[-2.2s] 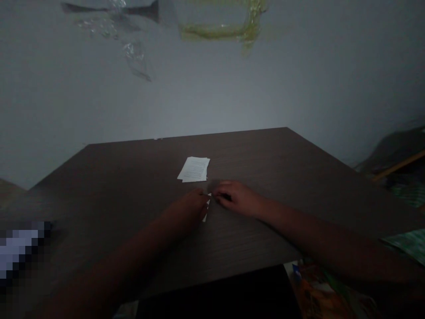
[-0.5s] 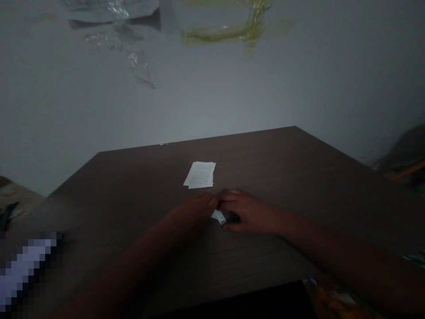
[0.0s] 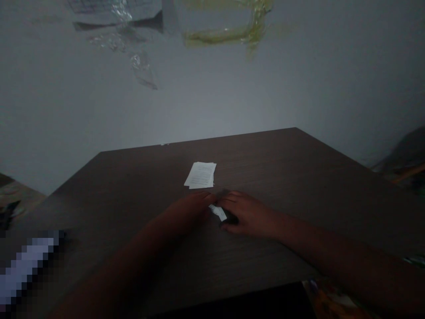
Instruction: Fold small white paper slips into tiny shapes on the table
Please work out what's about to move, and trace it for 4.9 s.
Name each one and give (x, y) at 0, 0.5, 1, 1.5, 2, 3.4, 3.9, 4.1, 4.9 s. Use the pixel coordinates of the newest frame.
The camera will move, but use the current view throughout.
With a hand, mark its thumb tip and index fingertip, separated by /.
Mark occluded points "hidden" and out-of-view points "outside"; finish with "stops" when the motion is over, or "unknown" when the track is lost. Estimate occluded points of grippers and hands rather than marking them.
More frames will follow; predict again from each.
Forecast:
left hand: (206, 212)/(217, 206) (208, 214)/(216, 210) (213, 217)/(219, 217) (215, 215)/(218, 214) (217, 214)/(222, 214) (217, 218)/(223, 215) (212, 217)/(225, 210) (208, 211)/(215, 203) (211, 214)/(212, 210)
right hand: (223, 227)/(214, 212) (225, 216)/(219, 214) (222, 220)/(223, 223) (223, 212)/(224, 212) (224, 207)/(224, 208) (230, 201)/(227, 201) (230, 207)/(225, 210) (230, 208)/(223, 210) (231, 207)/(220, 210)

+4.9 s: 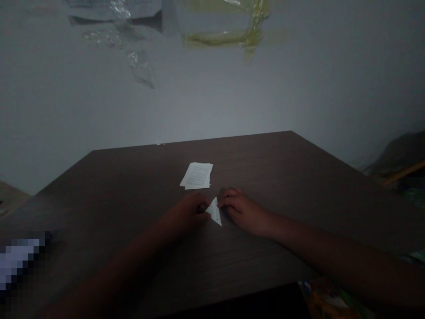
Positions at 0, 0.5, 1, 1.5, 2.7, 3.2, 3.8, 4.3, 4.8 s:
left hand: (206, 216)/(208, 211) (207, 216)/(209, 210) (207, 216)/(208, 210) (207, 216)/(208, 211) (215, 213)/(223, 197) (212, 204)/(216, 194) (211, 206)/(216, 200) (214, 209)/(221, 207) (212, 206)/(218, 204)
right hand: (227, 209)/(216, 212) (231, 199)/(227, 189) (230, 202)/(228, 194) (222, 200)/(224, 199) (222, 218)/(212, 212) (222, 211)/(211, 212) (223, 209)/(214, 208) (223, 205)/(224, 204) (220, 203)/(220, 204)

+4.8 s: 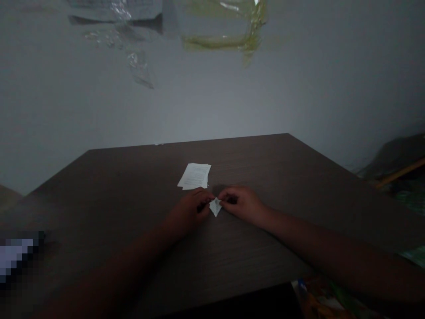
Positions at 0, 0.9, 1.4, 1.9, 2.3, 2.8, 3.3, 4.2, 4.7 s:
left hand: (209, 206)/(216, 204) (217, 208)/(210, 202) (218, 206)/(212, 200) (216, 205)/(214, 200) (215, 200)/(211, 206) (213, 199)/(206, 207) (212, 207)/(213, 208) (200, 202)/(195, 208) (208, 203)/(208, 208)
right hand: (218, 203)/(217, 204) (216, 204)/(221, 195) (217, 206)/(218, 197) (216, 206)/(216, 201) (217, 205)/(219, 206) (217, 202)/(221, 205) (218, 204)/(220, 209) (222, 201)/(223, 209) (221, 202)/(221, 206)

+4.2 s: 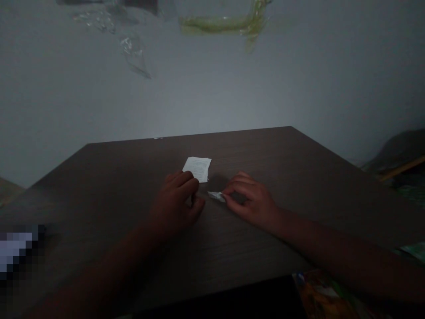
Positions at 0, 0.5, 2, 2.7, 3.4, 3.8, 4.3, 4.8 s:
left hand: (199, 197)/(195, 203) (208, 198)/(208, 203) (213, 199)/(215, 205) (219, 203)/(221, 210) (213, 201)/(214, 208) (215, 203)/(218, 208) (207, 195)/(205, 202) (209, 190)/(205, 194)
right hand: (222, 195)/(223, 203) (221, 197)/(221, 200) (228, 197)/(223, 204) (226, 200)/(225, 207) (227, 195)/(227, 199) (226, 196)/(225, 202) (228, 189)/(227, 193) (216, 203)/(212, 197)

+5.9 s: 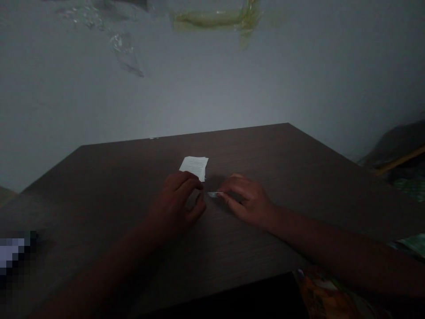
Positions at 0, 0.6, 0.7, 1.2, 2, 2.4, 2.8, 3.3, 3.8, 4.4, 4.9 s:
small folded white paper slip: (214, 194) (214, 196) (216, 194) (217, 195) (218, 195) (213, 195) (212, 206) (211, 207) stops
left hand: (199, 191)/(201, 193) (198, 196)/(195, 203) (196, 194)/(195, 199) (212, 197)/(211, 200) (215, 199)/(219, 203) (209, 192)/(205, 198) (212, 200)/(212, 197) (209, 200)/(212, 196) (203, 204)/(205, 209) (208, 205)/(207, 202) (198, 195)/(198, 193)
right hand: (219, 194)/(218, 199) (220, 196)/(219, 203) (221, 193)/(220, 199) (218, 195)/(216, 198) (221, 195)/(221, 201) (226, 187)/(225, 186) (218, 200)/(218, 195) (219, 212)/(216, 215) (221, 215)/(217, 218) (218, 218)/(219, 223) (219, 218)/(221, 225)

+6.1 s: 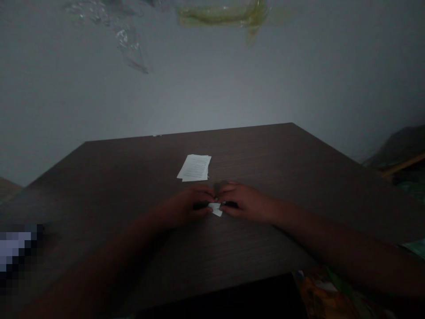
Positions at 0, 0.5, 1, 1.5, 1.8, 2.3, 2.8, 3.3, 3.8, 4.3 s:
small folded white paper slip: (216, 208) (216, 204) (216, 203) (216, 202) (218, 191) (217, 191) (220, 194) (220, 197) (219, 198) (221, 212)
left hand: (209, 210)/(217, 207) (210, 205)/(217, 206) (208, 199)/(209, 203) (209, 197)/(208, 201) (209, 191)/(209, 195) (208, 193)/(206, 195) (210, 194)/(210, 188) (216, 194)/(213, 192) (217, 195)/(216, 191) (214, 205)/(214, 208)
right hand: (219, 210)/(215, 211) (217, 207)/(215, 205) (219, 200)/(222, 205) (221, 199)/(224, 202) (222, 189)/(223, 194) (219, 190)/(223, 192) (220, 189)/(228, 191) (220, 192)/(226, 194) (219, 194)/(226, 195) (216, 205)/(222, 205)

